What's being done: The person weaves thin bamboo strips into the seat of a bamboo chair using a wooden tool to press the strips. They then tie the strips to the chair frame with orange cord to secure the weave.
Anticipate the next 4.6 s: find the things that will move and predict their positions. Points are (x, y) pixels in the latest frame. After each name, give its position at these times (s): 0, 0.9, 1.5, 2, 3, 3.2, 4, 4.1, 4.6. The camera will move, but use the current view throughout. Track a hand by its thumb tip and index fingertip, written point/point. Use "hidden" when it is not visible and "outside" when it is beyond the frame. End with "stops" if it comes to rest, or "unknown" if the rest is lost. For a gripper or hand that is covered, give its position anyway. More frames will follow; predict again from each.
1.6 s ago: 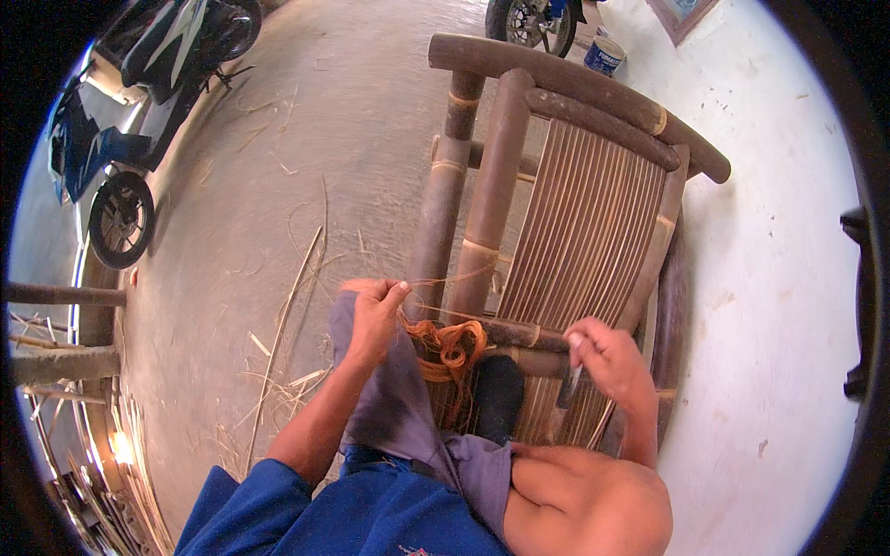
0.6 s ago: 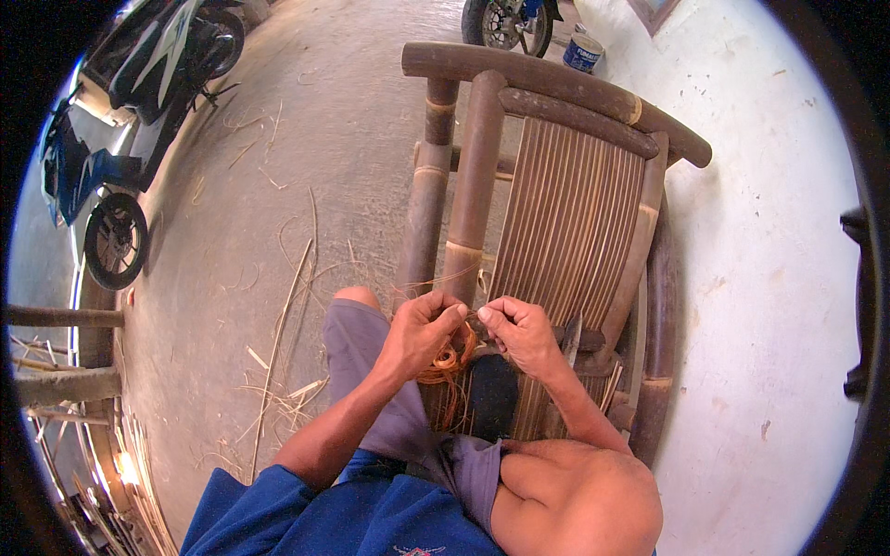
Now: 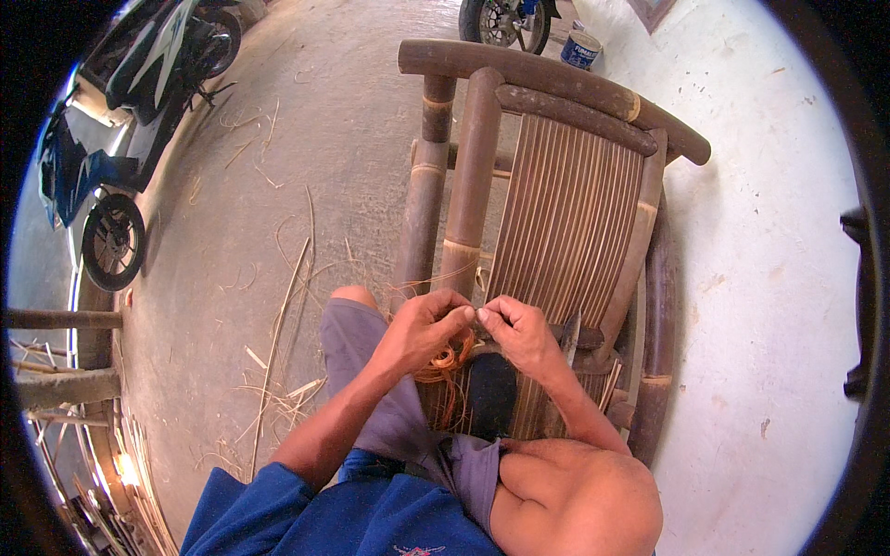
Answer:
thin orange cord: (474, 314) (473, 307) (472, 303) (466, 265) (470, 207) (464, 209) (475, 184) (478, 190) (495, 209)
left hand: (468, 311)/(465, 315) (469, 306)/(466, 316) (463, 299)/(464, 308) (446, 264)/(444, 274) (478, 182)/(477, 174) (478, 191)/(480, 183) (466, 186)/(459, 188) (467, 195)/(464, 197) (488, 212)/(485, 208)
right hand: (479, 314)/(484, 319) (485, 316)/(485, 298) (483, 309)/(485, 302) (493, 263)/(495, 263) (454, 189)/(463, 174) (458, 176)/(459, 171) (485, 211)/(487, 208) (487, 212)/(490, 208) (499, 211)/(503, 214)

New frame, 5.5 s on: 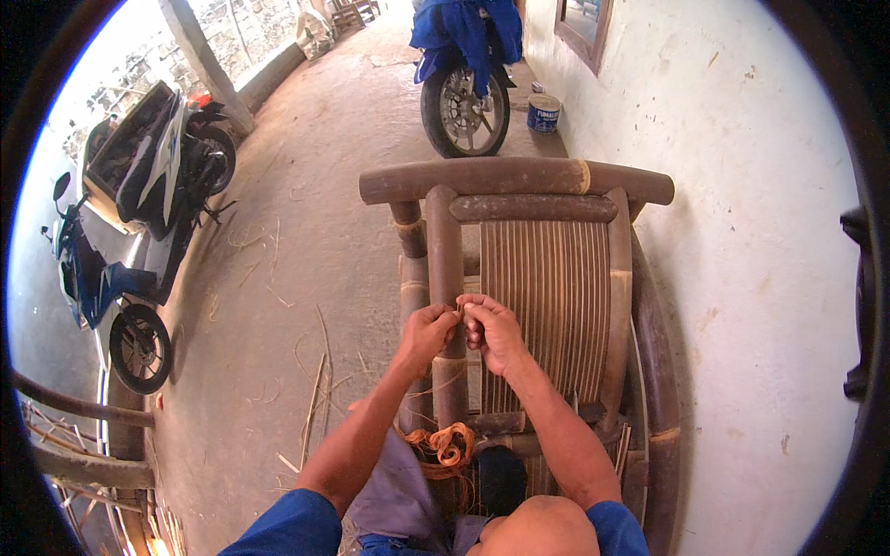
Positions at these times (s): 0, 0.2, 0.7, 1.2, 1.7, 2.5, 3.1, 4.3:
thin orange cord: (460, 311) (458, 310) (459, 307) (459, 315) (457, 317) (460, 319) (458, 314) (467, 283)
left hand: (455, 312)/(459, 322) (456, 314)/(458, 326) (453, 317)/(448, 309) (453, 322)/(453, 327) (451, 321)/(455, 328) (455, 325)/(454, 324) (454, 325)/(455, 315) (462, 270)/(466, 263)
right hand: (466, 305)/(457, 303) (463, 309)/(459, 302) (463, 314)/(467, 310) (463, 319)/(469, 316) (461, 324)/(459, 324) (465, 314)/(463, 324) (458, 327)/(469, 326) (463, 332)/(477, 284)

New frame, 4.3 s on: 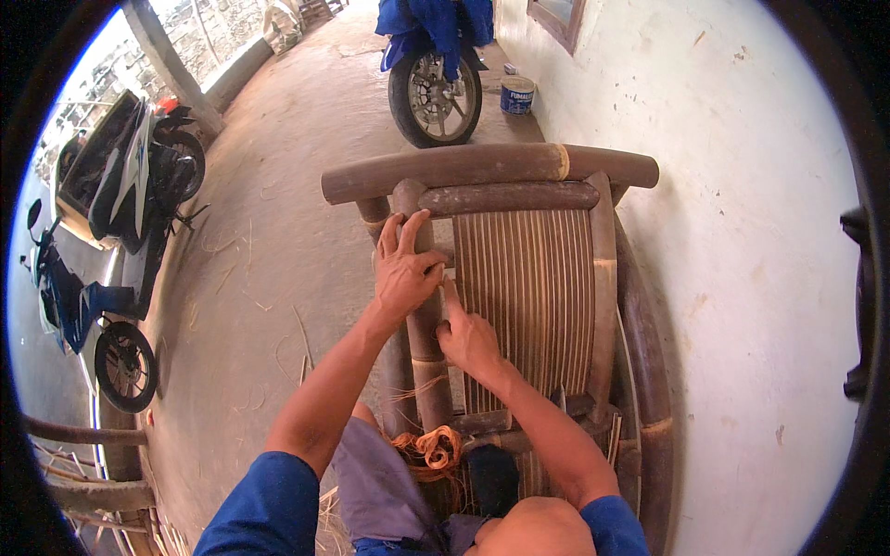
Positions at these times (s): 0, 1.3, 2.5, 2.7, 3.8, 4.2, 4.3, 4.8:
thin orange cord: (444, 278) (442, 330) (447, 284) (448, 296) (454, 358) (525, 337) (538, 323) (488, 261)
thin bamboo strip: hidden hidden (450, 322) (464, 318) (467, 316) (467, 316) (467, 316) hidden
left hand: (437, 267)/(440, 258) (400, 253)/(428, 269) (430, 271)/(434, 248) (436, 286)/(459, 263) (438, 284)/(442, 275) (431, 286)/(445, 274) (431, 288)/(444, 274) (452, 274)/(437, 268)
right hand: (442, 330)/(453, 280) (431, 364)/(435, 363) (471, 408)/(465, 416) (461, 411)/(458, 415) (484, 398)/(473, 409) (590, 382)/(569, 406) (623, 361)/(595, 379) (634, 272)/(635, 271)

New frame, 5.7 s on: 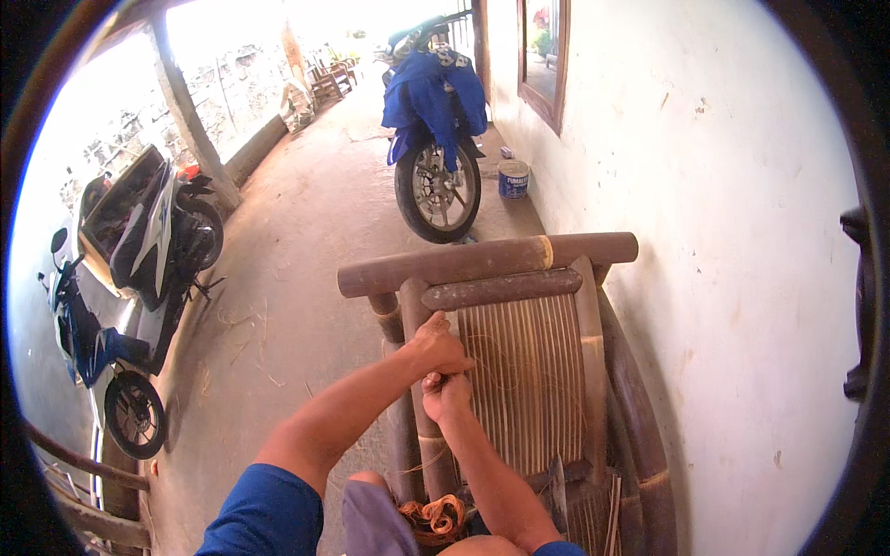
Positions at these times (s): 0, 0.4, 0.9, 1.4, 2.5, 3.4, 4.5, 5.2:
thin orange cord: (474, 347) (462, 377) (465, 384) (456, 369) (440, 397) (442, 401) (448, 348) (423, 384)
left hand: (468, 367)/(440, 363) (461, 372)/(444, 370) (446, 362)/(440, 363) (459, 364)/(453, 365) (229, 332)/(254, 303) (440, 366)/(452, 360) (434, 363)/(438, 361) (447, 393)/(404, 351)
right hand: (449, 358)/(442, 358) (444, 374)/(437, 384) (467, 407)/(470, 414) (456, 367)/(446, 374) (375, 455)/(380, 415) (439, 436)/(437, 429) (441, 312)/(448, 331) (413, 343)/(427, 357)

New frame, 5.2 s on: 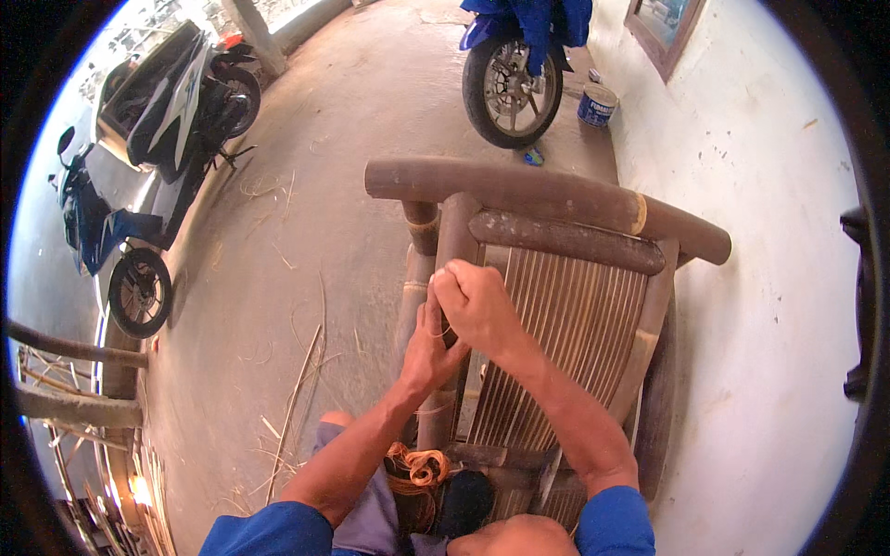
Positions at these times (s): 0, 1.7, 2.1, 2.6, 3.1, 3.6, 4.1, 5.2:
thin orange cord: hidden (454, 394) (467, 392) (454, 391) (455, 394) (472, 392) (460, 417) (464, 403)
left hand: (469, 335)/(432, 275) (442, 414)/(444, 398) (482, 370)/(465, 369) (481, 381)/(451, 365) (489, 389)/(456, 378) (470, 384)/(457, 371) (466, 391)/(469, 371) (463, 411)/(464, 399)
right hand: (445, 281)/(457, 299) (461, 412)/(454, 419) (464, 411)/(467, 396) (463, 368)/(451, 377) (474, 366)/(465, 368) (460, 412)/(469, 398) (439, 451)/(450, 449) (456, 404)/(449, 408)

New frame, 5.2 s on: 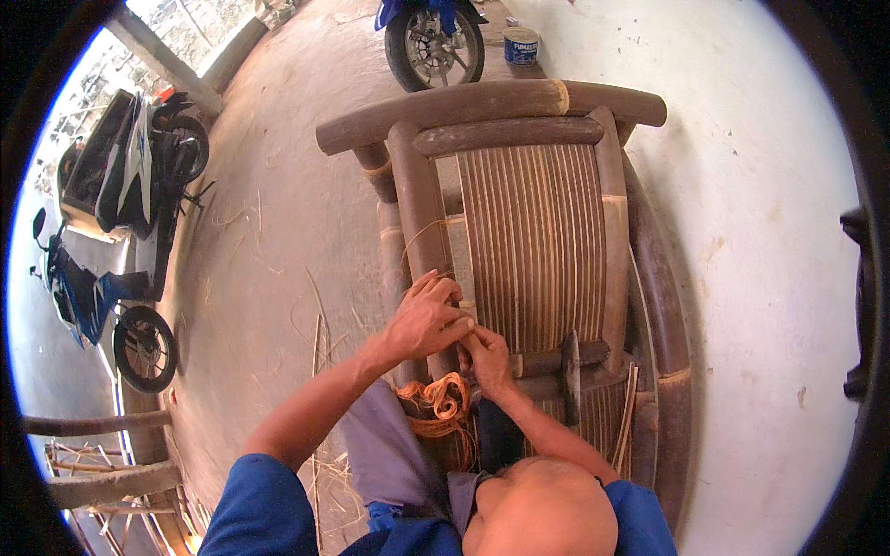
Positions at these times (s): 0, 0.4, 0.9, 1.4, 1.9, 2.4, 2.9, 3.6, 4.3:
thin orange cord: (466, 322) (449, 319) (410, 340) (432, 322) (455, 321) (455, 328) (456, 321) (482, 292) (456, 350)
left hand: (465, 326)/(463, 317) (434, 328)/(438, 347) (323, 373)/(340, 392) (158, 426)/(177, 453) (367, 350)/(362, 324) (447, 306)/(456, 301) (452, 305)/(454, 302) (469, 296)/(474, 284) (459, 285)/(466, 270)
right hand: (459, 327)/(454, 335) (456, 303)/(460, 289) (392, 407)/(384, 366) (442, 319)/(425, 331) (440, 363)/(446, 357) (417, 386)/(427, 374) (421, 359)/(439, 366) (521, 271)/(503, 288) (486, 357)/(478, 358)

